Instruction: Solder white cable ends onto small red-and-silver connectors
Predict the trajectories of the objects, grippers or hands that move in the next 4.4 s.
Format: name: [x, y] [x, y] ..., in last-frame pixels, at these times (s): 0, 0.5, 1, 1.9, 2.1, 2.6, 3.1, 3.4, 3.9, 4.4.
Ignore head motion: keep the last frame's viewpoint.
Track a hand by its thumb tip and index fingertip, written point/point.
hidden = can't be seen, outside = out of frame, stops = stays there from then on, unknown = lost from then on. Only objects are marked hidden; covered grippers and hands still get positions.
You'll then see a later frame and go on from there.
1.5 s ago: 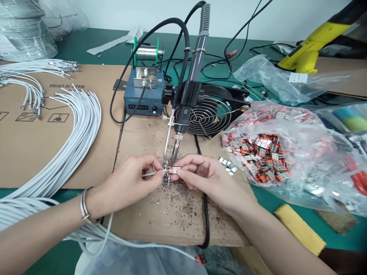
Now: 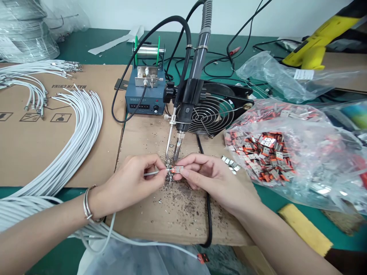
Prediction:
white cable: [112, 223] [112, 222] [112, 222] [112, 220] [112, 219] [110, 220] [106, 263] [173, 232] outside outside
red-and-silver connector: [177, 170] [176, 170] [175, 172] [176, 179] [176, 179] [175, 182] [190, 189] [189, 211] outside outside
left hand: [164, 172]/[165, 179] [163, 173]/[164, 180] [163, 174]/[163, 180] [166, 179]/[161, 184] [169, 179]/[160, 184] [171, 188]/[159, 187] [182, 196]/[178, 203] [183, 236]/[179, 233] outside unknown
right hand: [177, 169]/[176, 167] [176, 171]/[176, 168] [175, 172]/[175, 170] [173, 186]/[179, 183] [174, 186]/[179, 185] [175, 187]/[177, 185] [190, 193]/[186, 187] [180, 227]/[173, 234] outside unknown

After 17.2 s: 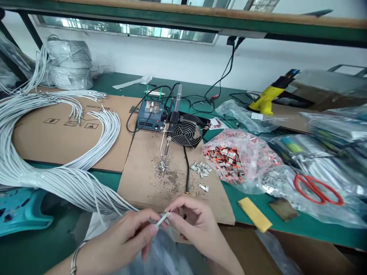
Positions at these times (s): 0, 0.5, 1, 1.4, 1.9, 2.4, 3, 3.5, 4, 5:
white cable: [159, 222] [158, 219] [149, 214] [150, 213] [149, 212] [149, 208] [151, 212] [141, 218] [150, 190] [135, 181]
left hand: [160, 224]/[162, 235] [160, 219]/[158, 236] [148, 211]/[146, 231] [150, 209]/[147, 227] [151, 211]/[148, 219] [157, 210]/[146, 217] [155, 212]/[151, 219] [141, 213]/[137, 225] [156, 189]/[144, 194] [161, 160]/[163, 164]
right hand: [165, 211]/[165, 217] [170, 204]/[174, 218] [149, 212]/[148, 214] [154, 209]/[153, 222] [153, 210]/[153, 212] [153, 206]/[153, 216] [157, 207]/[156, 215] [215, 180]/[211, 176] [226, 163]/[224, 162] [173, 162]/[171, 162]

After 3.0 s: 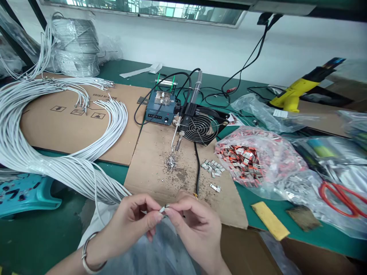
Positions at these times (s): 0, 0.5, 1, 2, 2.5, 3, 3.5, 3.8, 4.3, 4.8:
white cable: [161, 211] [150, 217] [160, 188] [143, 176] [145, 175] [148, 173] stops
left hand: [166, 212]/[160, 218] [151, 212]/[145, 223] [167, 187]/[154, 191] [172, 156]/[174, 160] [173, 156]/[176, 161] [175, 154]/[174, 160] stops
right hand: [167, 207]/[168, 215] [233, 182]/[228, 177] [243, 163]/[240, 162] [185, 159]/[183, 159] [177, 155]/[178, 156] [177, 155]/[178, 154] [179, 153]/[179, 153] stops

